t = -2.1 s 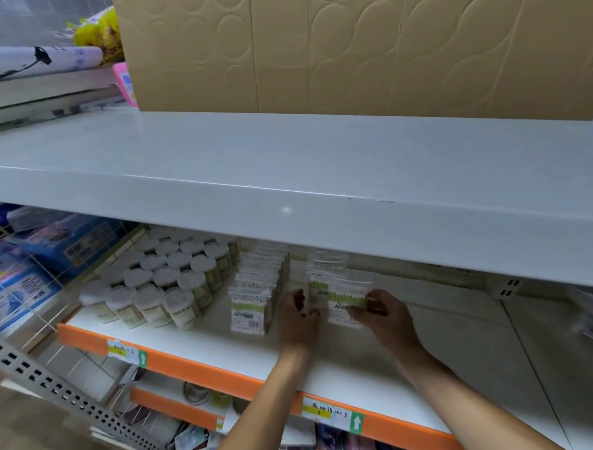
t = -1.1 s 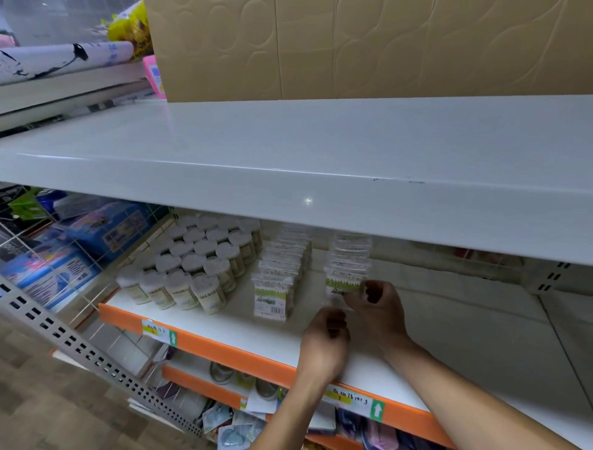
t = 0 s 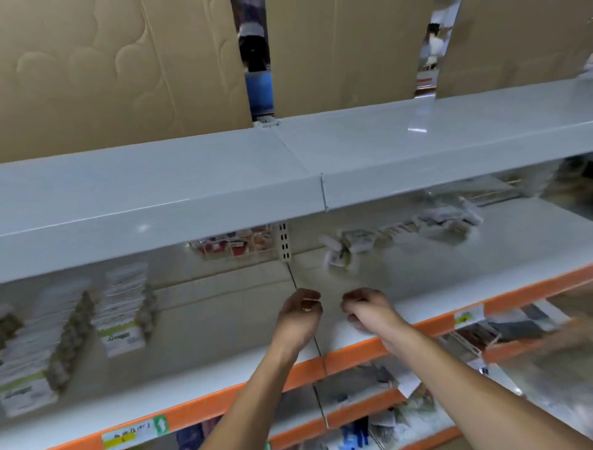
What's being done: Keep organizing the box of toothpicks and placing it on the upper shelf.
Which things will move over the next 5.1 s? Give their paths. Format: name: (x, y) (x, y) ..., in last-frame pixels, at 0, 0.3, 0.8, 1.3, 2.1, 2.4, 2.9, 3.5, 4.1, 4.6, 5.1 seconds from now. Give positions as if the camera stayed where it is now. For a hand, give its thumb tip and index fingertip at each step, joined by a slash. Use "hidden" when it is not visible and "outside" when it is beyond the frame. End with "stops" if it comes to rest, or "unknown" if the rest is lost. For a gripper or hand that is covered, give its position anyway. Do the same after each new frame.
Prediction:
green-label toothpick pack: (398, 230) (398, 230) (398, 230) (398, 230) (398, 230) (398, 227) (395, 235) (401, 244) (404, 252) (378, 276) (316, 328)
green-label toothpick pack: hidden (459, 227) (459, 227) (459, 227) (459, 227) (459, 229) (462, 223) (454, 237) (456, 239) (420, 256) (355, 293)
left hand: (315, 308)/(322, 298) (379, 301)/(383, 293) (426, 287)/(430, 281) (440, 264)/(445, 258) (429, 242)/(422, 234) (426, 238)/(417, 228) (415, 239)/(398, 230) (401, 232)/(407, 242) (424, 251)/(413, 246) (393, 271)/(388, 272) (333, 325)/(324, 330)
right hand: (342, 307)/(342, 302) (405, 298)/(405, 297) (458, 288)/(457, 284) (479, 264)/(478, 260) (469, 239)/(469, 225) (466, 242)/(468, 225) (476, 221)/(470, 222) (467, 229)/(461, 232) (456, 243)/(456, 224) (426, 252)/(418, 240) (356, 282)/(354, 273)

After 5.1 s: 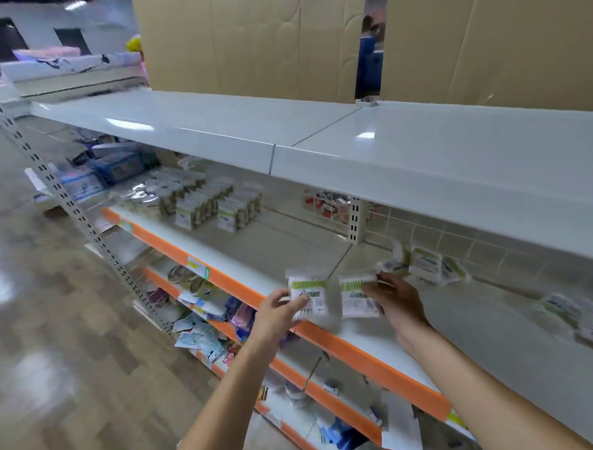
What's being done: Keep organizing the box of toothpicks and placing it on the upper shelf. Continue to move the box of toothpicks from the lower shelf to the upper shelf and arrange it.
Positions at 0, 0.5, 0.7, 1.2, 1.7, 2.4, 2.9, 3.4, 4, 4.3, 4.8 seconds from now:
green-label toothpick pack: (309, 295) (225, 280) (209, 274) (205, 248) (221, 231) (227, 223) hidden hidden hidden hidden hidden
green-label toothpick pack: (359, 296) (265, 279) (249, 269) (239, 244) (244, 232) (226, 227) (213, 224) stops
left hand: (309, 296)/(305, 296) (217, 286)/(211, 286) (199, 277)/(195, 277) (191, 246)/(188, 246) (209, 228)/(202, 221) (212, 218)/(213, 213) (182, 227)/(186, 223) (177, 233)/(180, 230) (215, 244)/(220, 243) (244, 255)/(253, 256) (319, 298)/(330, 301)
right hand: (364, 287)/(368, 278) (268, 273)/(271, 263) (251, 263)/(254, 254) (242, 237)/(242, 232) (247, 228)/(247, 223) (226, 228)/(234, 218) (215, 226)/(220, 218) (215, 222)/(224, 219) (248, 234)/(249, 236) (269, 256)/(272, 260) (344, 305)/(348, 309)

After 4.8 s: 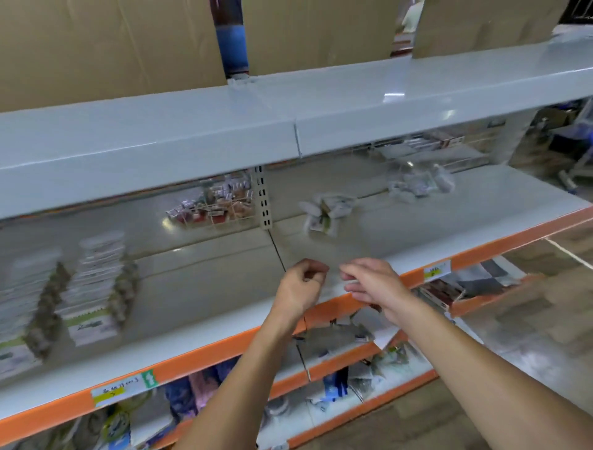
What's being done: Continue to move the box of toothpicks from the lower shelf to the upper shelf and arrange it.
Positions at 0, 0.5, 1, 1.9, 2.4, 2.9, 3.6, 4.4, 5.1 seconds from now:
green-label toothpick pack: (419, 183) (419, 183) (419, 183) (419, 183) (423, 182) (421, 189) (436, 206) (409, 219) (373, 265)
green-label toothpick pack: hidden hidden hidden hidden (440, 176) (445, 178) (448, 191) (447, 199) (397, 241)
left hand: (320, 274)/(328, 270) (401, 257)/(410, 255) (433, 227)/(442, 224) (448, 204)/(442, 201) (426, 183)/(420, 170) (432, 193)/(416, 179) (442, 206)/(432, 198) (420, 219)/(410, 221) (383, 268)/(374, 265)
right hand: (342, 263)/(342, 265) (426, 251)/(421, 251) (463, 221)/(459, 221) (478, 198)/(474, 198) (442, 195)/(443, 174) (443, 185)/(440, 181) (453, 201)/(455, 178) (450, 206)/(443, 196) (399, 245)/(391, 237)

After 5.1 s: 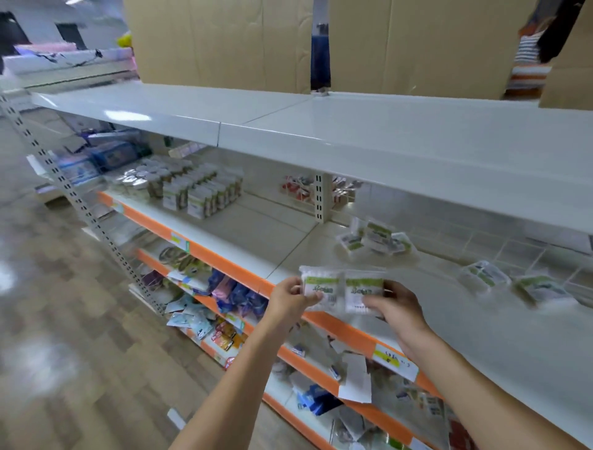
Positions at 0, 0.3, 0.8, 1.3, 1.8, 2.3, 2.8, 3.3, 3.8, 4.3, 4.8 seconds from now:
green-label toothpick pack: (322, 290) (260, 274) (206, 254) (214, 220) (241, 200) (257, 193) (256, 186) (250, 185) hidden hidden hidden
green-label toothpick pack: (364, 293) (300, 275) (249, 251) (247, 221) (257, 210) (255, 209) (255, 204) (255, 190) (256, 192) stops
left hand: (322, 297)/(316, 289) (261, 282)/(257, 275) (209, 260)/(204, 256) (215, 222)/(210, 220) (238, 205)/(236, 202) (254, 196)/(253, 191) (258, 195)/(257, 185) (233, 206)/(239, 192) (227, 209)/(235, 197) (237, 213)/(248, 207) (285, 242)/(296, 239)
right hand: (361, 297)/(365, 287) (300, 283)/(303, 270) (248, 260)/(252, 248) (245, 227)/(247, 219) (254, 215)/(259, 207) (251, 213)/(258, 207) (250, 210)/(260, 205) (253, 197)/(262, 191) (254, 197)/(264, 193) (259, 203)/(270, 202) (309, 242)/(314, 237)

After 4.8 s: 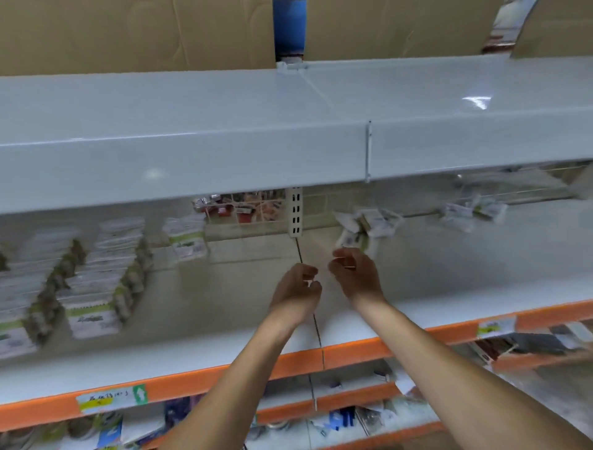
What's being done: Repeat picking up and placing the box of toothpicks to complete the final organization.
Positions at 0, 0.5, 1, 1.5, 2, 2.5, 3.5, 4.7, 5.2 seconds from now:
green-label toothpick pack: (352, 241) (352, 241) (354, 240) (347, 255) (348, 278) (357, 292) (203, 276) (181, 250) hidden
green-label toothpick pack: (375, 222) (375, 222) (375, 222) (367, 227) (381, 233) (397, 247) (301, 261) (220, 257) (185, 261)
left hand: (313, 283)/(317, 271) (366, 263)/(356, 271) (363, 234)/(341, 249) (350, 260)/(333, 258) (361, 285)/(341, 258) (357, 290)/(343, 278) (202, 282)/(188, 283) (174, 271)/(160, 261) (168, 310)/(166, 295)
right hand: (331, 266)/(331, 256) (410, 234)/(406, 243) (393, 224)/(390, 223) (370, 226)/(377, 225) (385, 246)/(385, 237) (399, 260)/(401, 252) (308, 271)/(307, 262) (229, 271)/(232, 258) (193, 271)/(196, 258)

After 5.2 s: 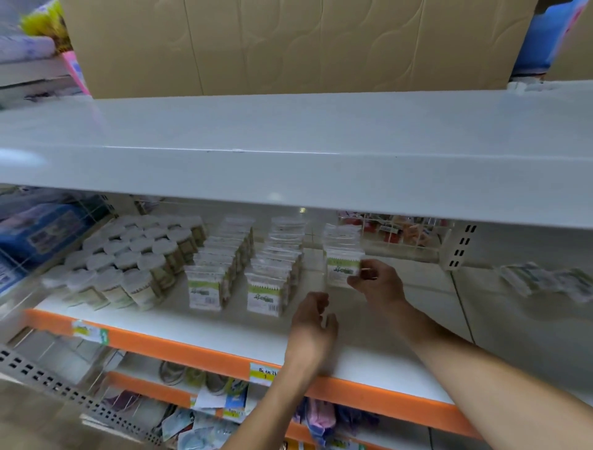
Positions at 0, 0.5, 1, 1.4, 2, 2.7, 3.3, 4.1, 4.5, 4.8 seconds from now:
green-label toothpick pack: (526, 278) (526, 278) (526, 278) (526, 278) (526, 278) (533, 277) (535, 293) (437, 327) (346, 295) (343, 285)
green-label toothpick pack: (573, 284) (573, 284) (573, 284) (573, 284) (573, 284) (579, 285) outside (527, 327) (423, 308) (395, 309)
left hand: (330, 313)/(327, 297) (338, 319)/(344, 306) (453, 335)/(457, 317) (579, 354)/(590, 345) outside/(592, 332) (537, 283)/(504, 281) (533, 298)/(509, 284) (429, 322)/(417, 313) (340, 288)/(331, 287) (336, 277)/(326, 273)
right hand: (347, 280)/(353, 268) (345, 277)/(356, 270) (442, 290)/(448, 285) (592, 329)/outside outside (586, 287)/outside outside (558, 335)/(558, 318) (438, 315)/(440, 299) (407, 314)/(411, 298)

